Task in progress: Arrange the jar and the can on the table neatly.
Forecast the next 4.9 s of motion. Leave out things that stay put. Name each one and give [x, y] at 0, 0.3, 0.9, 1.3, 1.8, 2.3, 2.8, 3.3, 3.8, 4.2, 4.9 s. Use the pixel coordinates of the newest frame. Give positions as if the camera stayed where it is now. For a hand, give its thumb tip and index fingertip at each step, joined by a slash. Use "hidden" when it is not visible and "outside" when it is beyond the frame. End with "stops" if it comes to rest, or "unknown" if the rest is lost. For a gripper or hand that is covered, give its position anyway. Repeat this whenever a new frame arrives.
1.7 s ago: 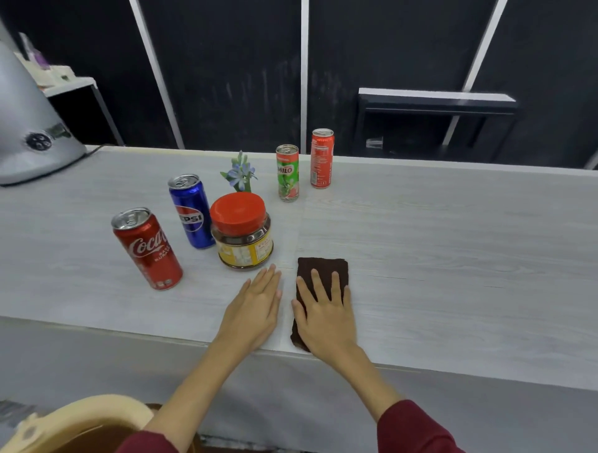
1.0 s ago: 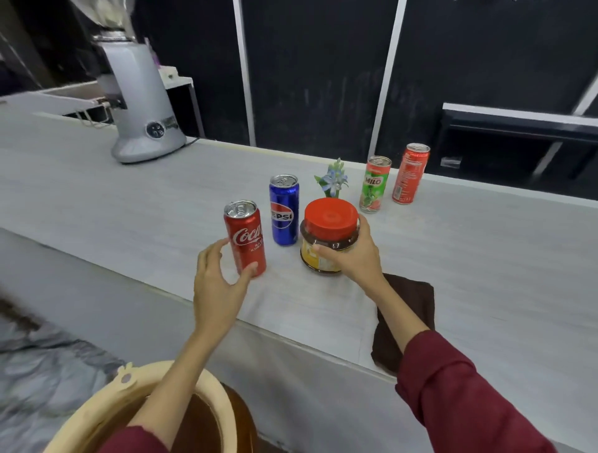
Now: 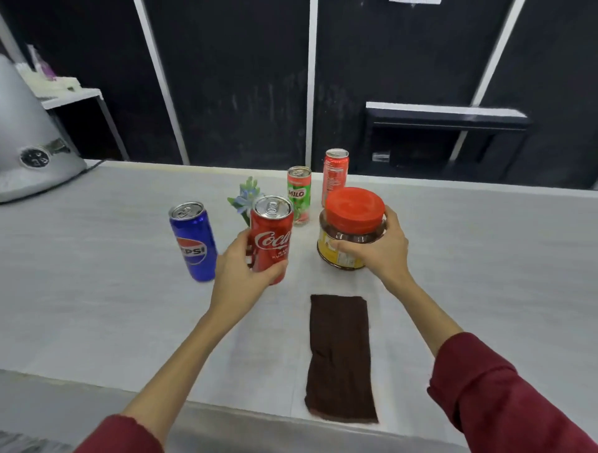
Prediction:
red Coca-Cola can: [270, 239] [373, 198] [395, 170] stops
red-lidded jar with yellow label: [352, 228] [429, 199] [445, 173] [444, 176] stops
green Milo can: [299, 194] [299, 194] [299, 194] [299, 194] [299, 194] [298, 194] [354, 177] [504, 176] [507, 175] [500, 173] [499, 173]
red Coca-Cola can: [335, 174] [335, 174] [335, 174] [335, 174] [335, 174] [332, 179] [400, 188] [560, 185] [561, 178] [549, 175] [550, 174]
left hand: [288, 258]/[257, 224] [389, 213]/[363, 188] [408, 178]/[384, 166] [407, 177]/[383, 165] [363, 158]/[351, 139] [313, 182]/[290, 176] [372, 166]/[348, 153] [528, 167]/[507, 156] [531, 167]/[508, 156] [521, 167]/[497, 154] [435, 148]/[414, 126]
right hand: [332, 239]/[375, 200] [416, 206]/[453, 173] [436, 175]/[462, 155] [437, 179]/[461, 157] [395, 152]/[407, 132] [329, 172]/[338, 155] [397, 178]/[414, 164] [559, 173]/[582, 162] [560, 168]/[578, 158] [548, 165]/[566, 155] [486, 134]/[498, 125]

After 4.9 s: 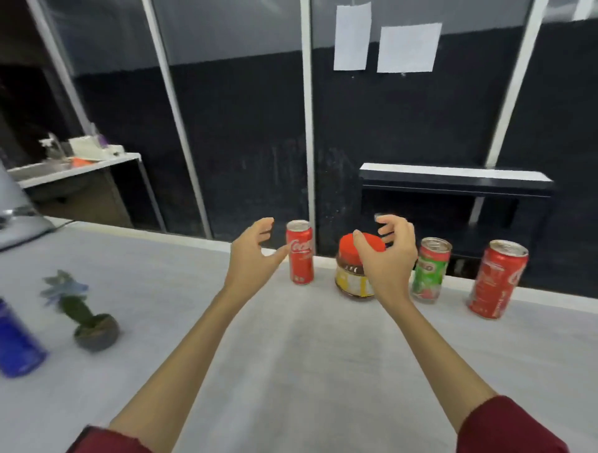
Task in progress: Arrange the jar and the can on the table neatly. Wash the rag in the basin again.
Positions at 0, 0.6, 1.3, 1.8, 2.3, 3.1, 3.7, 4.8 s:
blue Pepsi can: [14, 341] [14, 341] [70, 314] [347, 289] [596, 303] outside [592, 292] hidden
small potted blue flower: [83, 315] [83, 315] [157, 284] [461, 294] outside outside outside hidden
left hand: [290, 245]/[273, 217] [6, 340]/outside [84, 318]/[69, 296] [364, 301]/[350, 269] outside/[575, 282] outside/[554, 275] [343, 306]/[339, 286] [50, 445]/[55, 431]
right hand: [357, 232]/[376, 220] [80, 348]/[126, 304] [152, 316]/[172, 291] [435, 324]/[462, 304] outside outside [420, 307]/[438, 286] [74, 434]/[74, 424]

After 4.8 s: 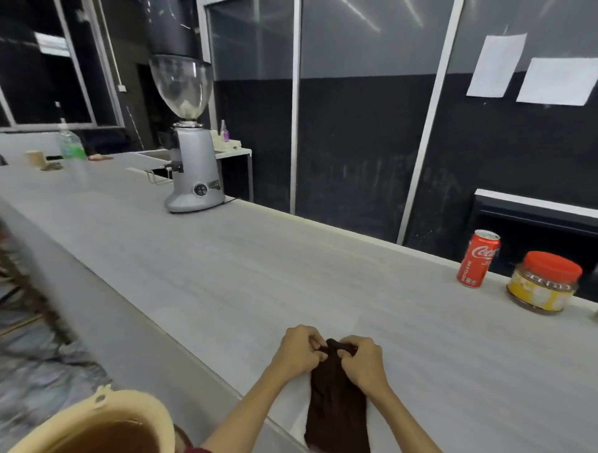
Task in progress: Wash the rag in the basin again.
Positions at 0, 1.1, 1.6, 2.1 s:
dark brown rag: [336, 400] outside outside outside
left hand: [326, 353]/[326, 346] outside outside outside
right hand: [344, 350]/[337, 344] outside outside outside

